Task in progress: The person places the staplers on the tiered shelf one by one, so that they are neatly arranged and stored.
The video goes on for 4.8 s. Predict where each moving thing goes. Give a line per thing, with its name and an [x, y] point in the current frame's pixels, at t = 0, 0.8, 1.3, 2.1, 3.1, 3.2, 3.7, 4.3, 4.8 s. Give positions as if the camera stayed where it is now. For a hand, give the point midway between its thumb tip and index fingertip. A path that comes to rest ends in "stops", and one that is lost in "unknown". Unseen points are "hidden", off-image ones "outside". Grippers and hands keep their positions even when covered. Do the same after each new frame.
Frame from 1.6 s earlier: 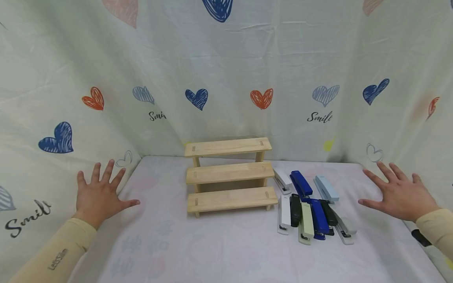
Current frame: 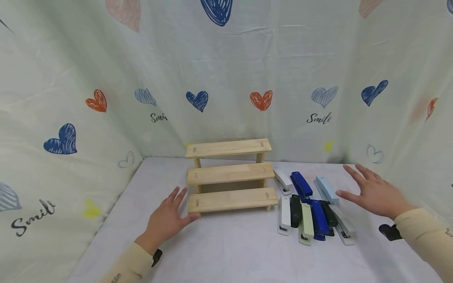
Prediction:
grey stapler: [343, 226] [343, 226] [343, 226] [343, 227] [345, 227] [346, 228] [349, 219] [318, 187] [284, 166]
right hand: [343, 182] [338, 208] [338, 219] [340, 221] [343, 223] [344, 223] [350, 215] [315, 180] [283, 161]

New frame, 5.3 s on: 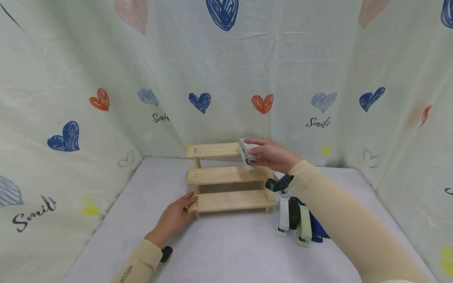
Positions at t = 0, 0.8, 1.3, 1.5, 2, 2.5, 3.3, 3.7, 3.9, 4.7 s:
grey stapler: [247, 153] [216, 151] [209, 152] [207, 151] stops
right hand: [244, 147] [210, 142] [204, 145] [203, 144] [201, 142] [203, 143] [298, 175] [326, 197] [328, 205] [325, 215]

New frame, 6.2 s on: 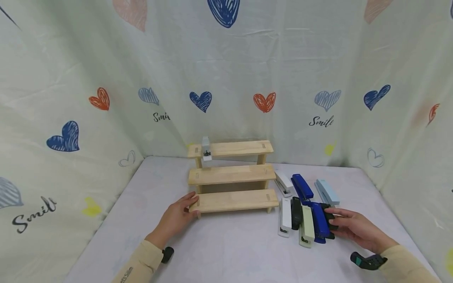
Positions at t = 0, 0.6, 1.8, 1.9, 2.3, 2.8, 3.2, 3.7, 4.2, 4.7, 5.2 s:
black stapler: [330, 219] [331, 220] [338, 217] [337, 214] [330, 197] [303, 169] [268, 153] [236, 147] [229, 149] stops
right hand: [326, 218] [329, 219] [339, 216] [339, 214] [332, 196] [304, 166] [268, 150] [232, 142] [224, 141] stops

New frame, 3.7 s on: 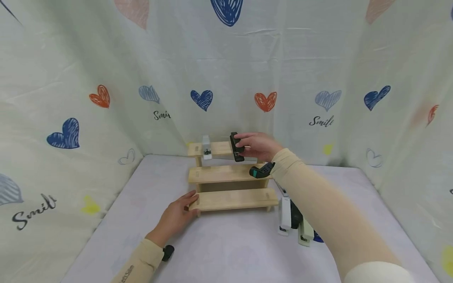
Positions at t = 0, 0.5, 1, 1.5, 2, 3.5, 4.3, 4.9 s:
right hand: [233, 141] [225, 140] [223, 140] [223, 139] [225, 137] [333, 181] [331, 192] [328, 194]

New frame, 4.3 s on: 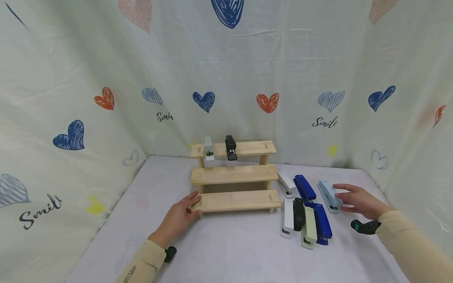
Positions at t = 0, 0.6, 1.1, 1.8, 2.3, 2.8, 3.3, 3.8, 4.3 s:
light blue stapler: [330, 195] [330, 196] [329, 196] [330, 196] [329, 196] [330, 197] [332, 197] [336, 194] [335, 180]
right hand: [335, 194] [332, 195] [329, 195] [329, 195] [329, 195] [330, 195] [332, 195] [337, 191] [335, 175]

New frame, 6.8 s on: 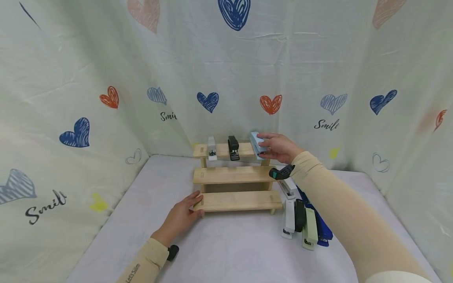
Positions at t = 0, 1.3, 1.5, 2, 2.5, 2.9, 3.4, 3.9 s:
right hand: [256, 140] [256, 140] [257, 140] [285, 155] [320, 191] [327, 205] [322, 215] [322, 218]

